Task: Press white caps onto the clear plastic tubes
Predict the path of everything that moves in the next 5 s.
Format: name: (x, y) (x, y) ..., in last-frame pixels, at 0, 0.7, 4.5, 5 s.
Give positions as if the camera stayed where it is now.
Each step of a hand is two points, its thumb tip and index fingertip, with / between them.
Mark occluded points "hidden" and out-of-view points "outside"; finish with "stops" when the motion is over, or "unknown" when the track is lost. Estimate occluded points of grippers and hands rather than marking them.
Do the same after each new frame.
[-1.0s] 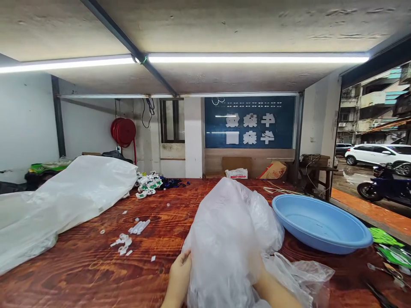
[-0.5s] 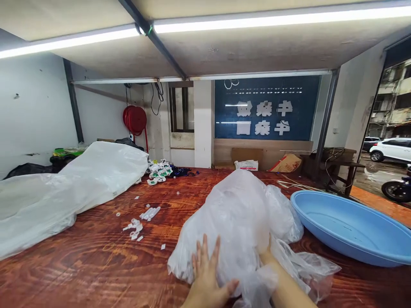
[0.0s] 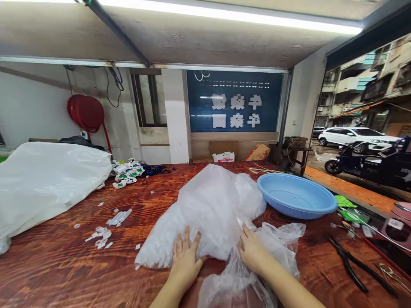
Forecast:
translucent plastic bag of white parts: (209, 218) (232, 229) (236, 228) (236, 228)
left hand: (201, 257)/(197, 235) (206, 273)/(188, 246) outside unknown
right hand: (242, 254)/(241, 232) outside unknown

